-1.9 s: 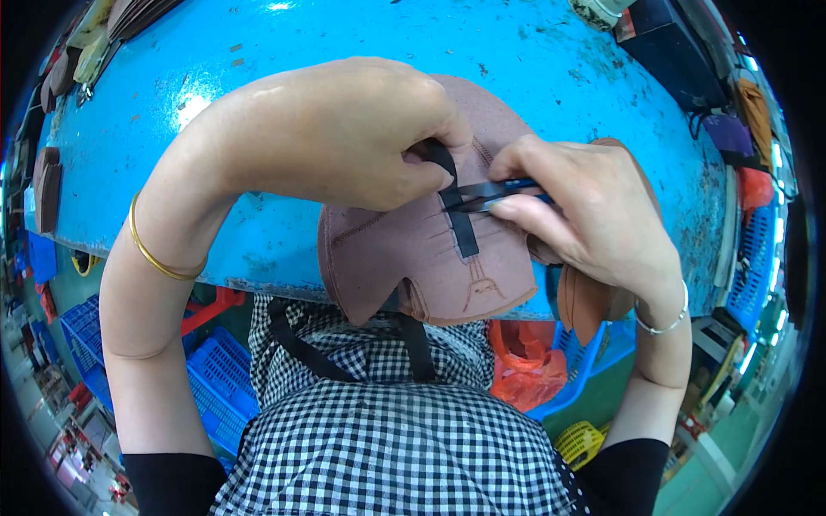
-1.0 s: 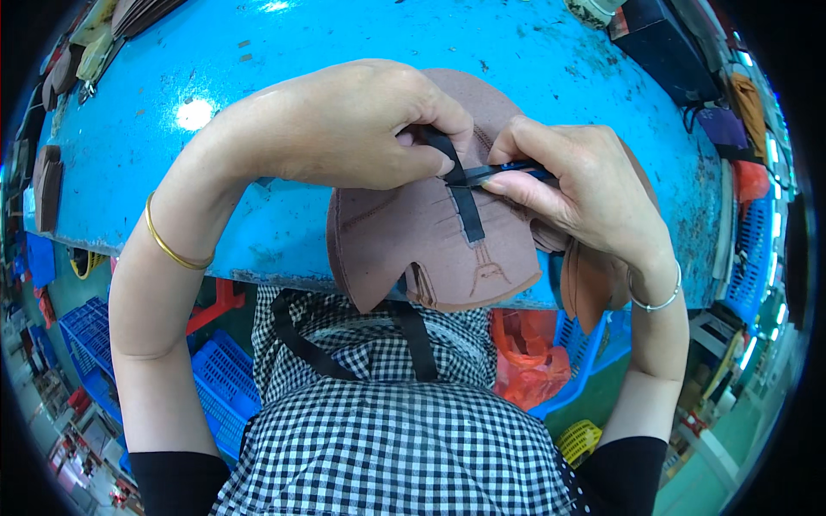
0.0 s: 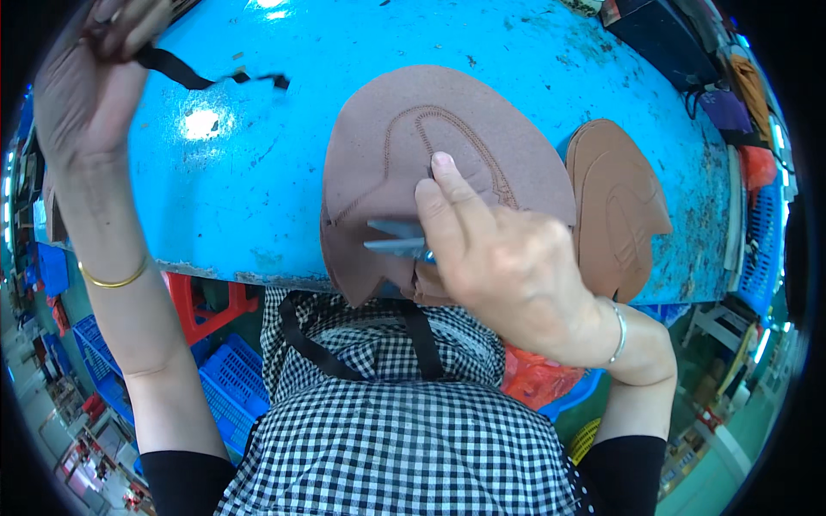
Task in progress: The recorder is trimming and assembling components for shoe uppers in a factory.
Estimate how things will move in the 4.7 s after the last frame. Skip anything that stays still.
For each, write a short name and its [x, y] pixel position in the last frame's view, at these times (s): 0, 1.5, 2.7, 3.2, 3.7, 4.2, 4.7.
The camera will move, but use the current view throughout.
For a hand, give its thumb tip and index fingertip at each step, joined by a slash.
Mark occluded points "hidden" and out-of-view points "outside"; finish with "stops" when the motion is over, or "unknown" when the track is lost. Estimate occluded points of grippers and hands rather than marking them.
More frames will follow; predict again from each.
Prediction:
blue-handled thread snips: [410, 240] [548, 214] [493, 166] [463, 202] [696, 206] [499, 222] [498, 199]
black tape strip: [174, 68] [452, 203] [421, 127] [239, 109] [448, 175] [442, 173] [432, 148]
brown leather shoe upper: hidden [486, 214] [486, 214] [434, 215] [601, 191] stops
left hand: [206, 10]/outside [432, 216]/[432, 203] [423, 156]/[425, 137] [386, 35]/[398, 34] [447, 213]/[443, 198] [437, 204]/[432, 184] [429, 164]/[417, 139]
right hand: [456, 227]/[443, 184] [540, 219]/[546, 217] [490, 186]/[502, 147] [490, 207]/[479, 169] [693, 209]/[685, 190] [519, 233]/[520, 214] [516, 207]/[514, 187]

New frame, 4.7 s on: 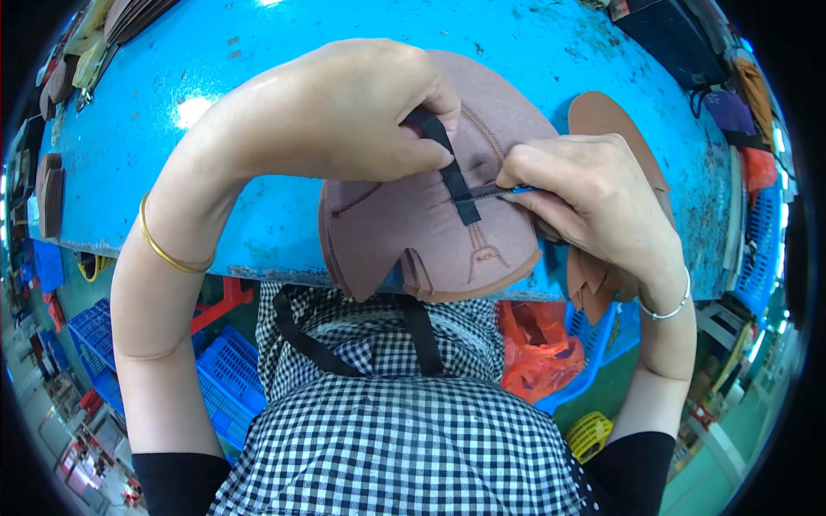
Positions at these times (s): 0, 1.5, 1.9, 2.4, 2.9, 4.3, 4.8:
blue-handled thread snips: [503, 191] [694, 197] [506, 207] [486, 170] [522, 136] [505, 216] [500, 174]
black tape strip: [436, 137] [456, 159] [445, 157] [430, 129] [421, 99] [447, 148] [437, 129]
left hand: [433, 153]/[420, 126] [465, 196]/[456, 176] [445, 167]/[434, 137] [433, 149]/[424, 130] [440, 124]/[435, 113] [453, 160]/[441, 134] [438, 154]/[427, 132]
right hand: [523, 200]/[521, 180] [687, 198]/[679, 181] [534, 215]/[536, 201] [511, 181]/[514, 159] [519, 154]/[524, 125] [534, 227]/[539, 213] [517, 182]/[519, 161]

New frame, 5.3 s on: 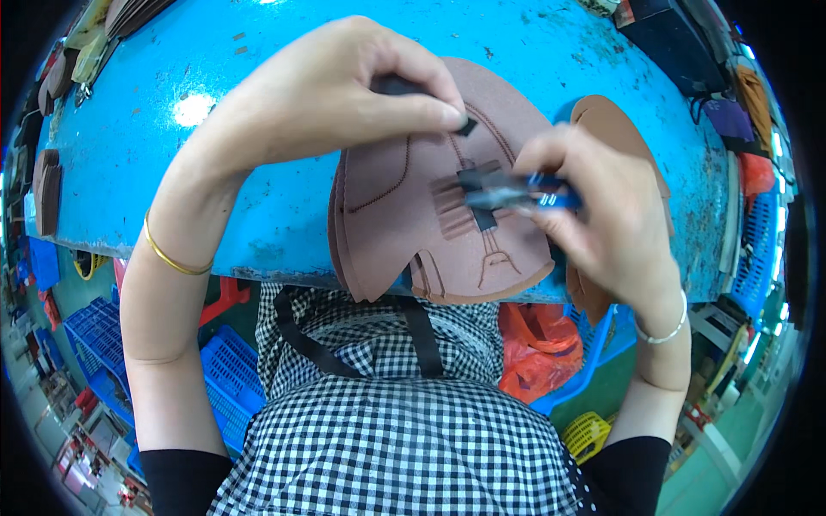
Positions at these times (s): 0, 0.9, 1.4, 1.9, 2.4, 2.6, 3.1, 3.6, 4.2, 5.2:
blue-handled thread snips: [519, 193] [642, 142] [700, 217] [510, 233] [509, 181] [500, 169] [422, 239] [485, 275] [574, 328] [616, 186]
black tape strip: [410, 90] [498, 30] [451, 170] [464, 175] [453, 141] [453, 141] [426, 86] [450, 212] [491, 299] [477, 234]
brown leather shoe upper: [441, 187] [565, 92] [616, 137] [616, 137] [616, 137] [616, 137] [616, 137] hidden hidden hidden
brown leather shoe upper: hidden [443, 222] [443, 222] [443, 222] [443, 222] [443, 222] [443, 222] [633, 170] [615, 141] [615, 141]
left hand: [448, 117]/[445, 112] [427, 19]/[416, 29] [444, 199]/[441, 190] [454, 194]/[447, 181] [445, 154]/[427, 142] [438, 150]/[425, 138] [423, 102]/[413, 106] [442, 228]/[454, 204] [498, 317]/[508, 299] [458, 225]/[464, 214]
right hand: [508, 205]/[514, 161] [590, 181]/[594, 142] [689, 216]/[685, 196] [529, 238]/[530, 224] [518, 195]/[528, 165] [507, 184]/[518, 153] [473, 241]/[459, 202] [682, 202]/[669, 168] [511, 304]/[542, 293] [584, 206]/[582, 187]

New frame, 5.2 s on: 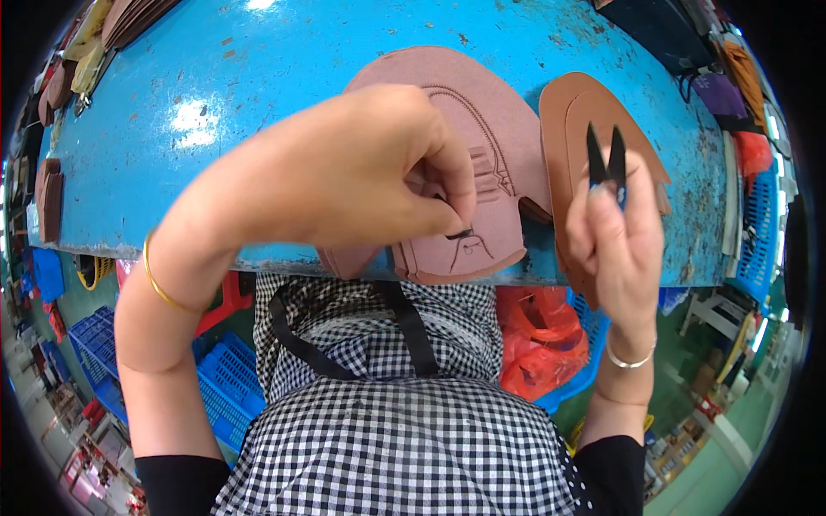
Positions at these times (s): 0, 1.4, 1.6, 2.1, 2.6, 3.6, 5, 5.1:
blue-handled thread snips: [607, 174] [511, 156] [491, 157] [443, 223] [688, 155] [523, 262] hidden hidden
black tape strip: [458, 232] [447, 178] [448, 177] [441, 173] hidden hidden hidden hidden
brown leather shoe upper: [475, 161] [475, 161] [475, 161] [475, 161] [591, 108] [613, 155] stops
large tangle of black tape: hidden hidden hidden hidden hidden [353, 246] [148, 320] [145, 312]
left hand: [438, 224]/[444, 212] [424, 146]/[418, 144] [435, 148]/[423, 145] [391, 73]/[387, 82] [332, 199]/[326, 200] [346, 263]/[349, 246] [102, 338]/[108, 304] [96, 324]/[104, 288]
right hand: [573, 197]/[571, 177] [509, 178]/[521, 144] [494, 174]/[508, 144] [480, 222]/[469, 177] [662, 160]/[639, 144] [489, 262]/[473, 242] [373, 216]/[355, 198] [371, 221]/[355, 208]

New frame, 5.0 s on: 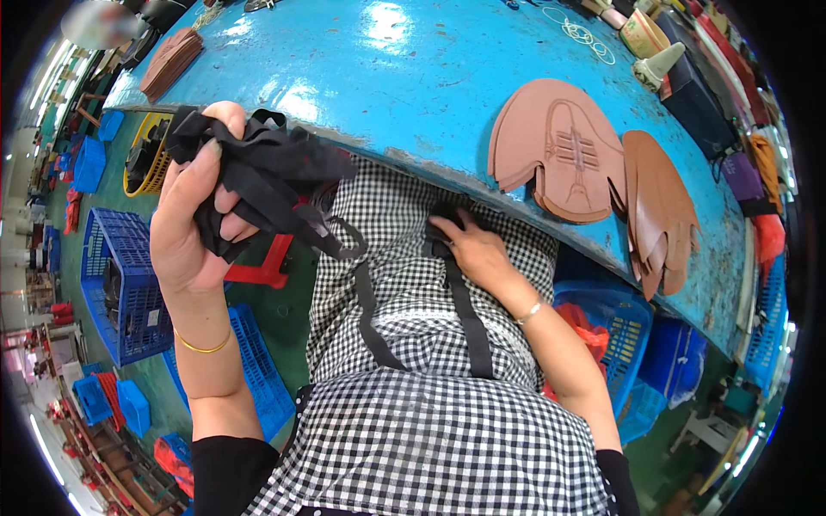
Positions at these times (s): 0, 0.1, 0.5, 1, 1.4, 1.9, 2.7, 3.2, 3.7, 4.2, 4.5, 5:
blue-handled thread snips: hidden hidden [575, 245] [617, 225] [695, 269] [659, 270] [671, 294] [598, 289] [599, 276] [596, 257] [533, 296] [513, 251]
large tangle of black tape: [256, 174] [255, 167] [330, 11] [376, 56] stops
small tangle of black tape: [443, 230] [441, 241] [515, 293] [520, 238] [368, 273] [449, 286] [492, 219] hidden hidden hidden hidden hidden
black tape strip: hidden hidden hidden hidden [690, 265] [631, 261] [526, 263] [536, 240] [546, 267] [533, 250] [482, 229] [487, 243]
left hand: [202, 140]/[237, 119] [207, 125]/[243, 104] outside [501, 277]/[515, 250] [350, 282]/[350, 295] [404, 302]/[424, 278] [391, 225]/[382, 270] [507, 252]/[540, 209] [536, 270]/[537, 248] [535, 256]/[528, 248] [500, 233]/[496, 233] [484, 246]/[477, 247]
right hand: [451, 237]/[439, 215] [449, 240]/[438, 223] [548, 249]/[542, 241] [589, 225]/[582, 220] [712, 266]/[714, 257] [641, 257]/[637, 247] [659, 277]/[657, 282] [544, 297]/[547, 254] [540, 278]/[547, 258] [563, 247]/[546, 252] [501, 292]/[469, 277] [513, 251]/[499, 245]

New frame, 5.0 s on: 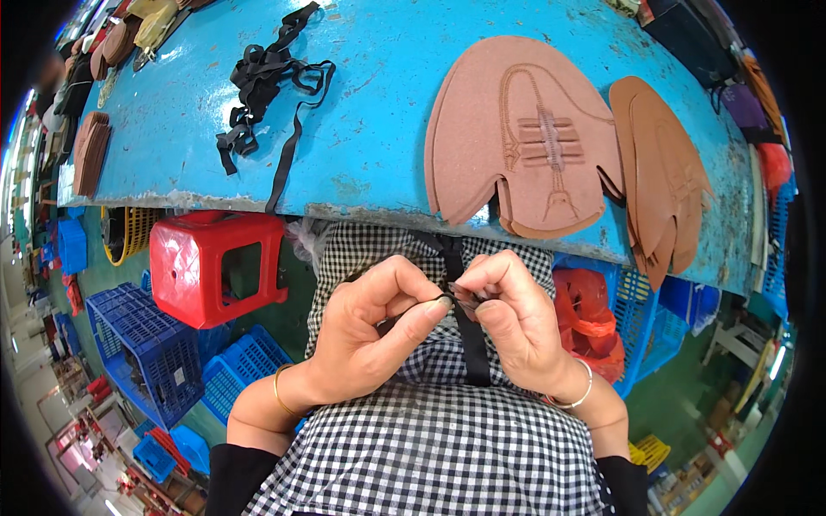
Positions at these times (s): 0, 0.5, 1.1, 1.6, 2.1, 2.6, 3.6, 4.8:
blue-handled thread snips: [475, 298] [461, 294] [510, 307] [603, 232] [664, 168] [609, 188] [577, 178] hidden
brown leather shoe upper: [525, 137] [525, 137] [525, 137] [525, 137] [525, 137] [525, 137] [525, 137] [573, 150]
black tape strip: [441, 299] [438, 298] [464, 311] [488, 209] [505, 95] [546, 146] [537, 130] [552, 7]
left hand: [437, 307]/[431, 307] [430, 306]/[426, 301] [441, 317]/[454, 297] [462, 301]/[460, 285] [528, 128]/[519, 122] [536, 147]/[535, 141] [522, 125]/[518, 103] [558, 42]/[549, 38]
right hand: [472, 308]/[461, 286] [447, 310]/[450, 283] [460, 321]/[472, 283] [473, 300]/[489, 284] [655, 160]/[634, 154] [606, 194]/[612, 186] [590, 185]/[602, 172] [602, 174]/[600, 138]

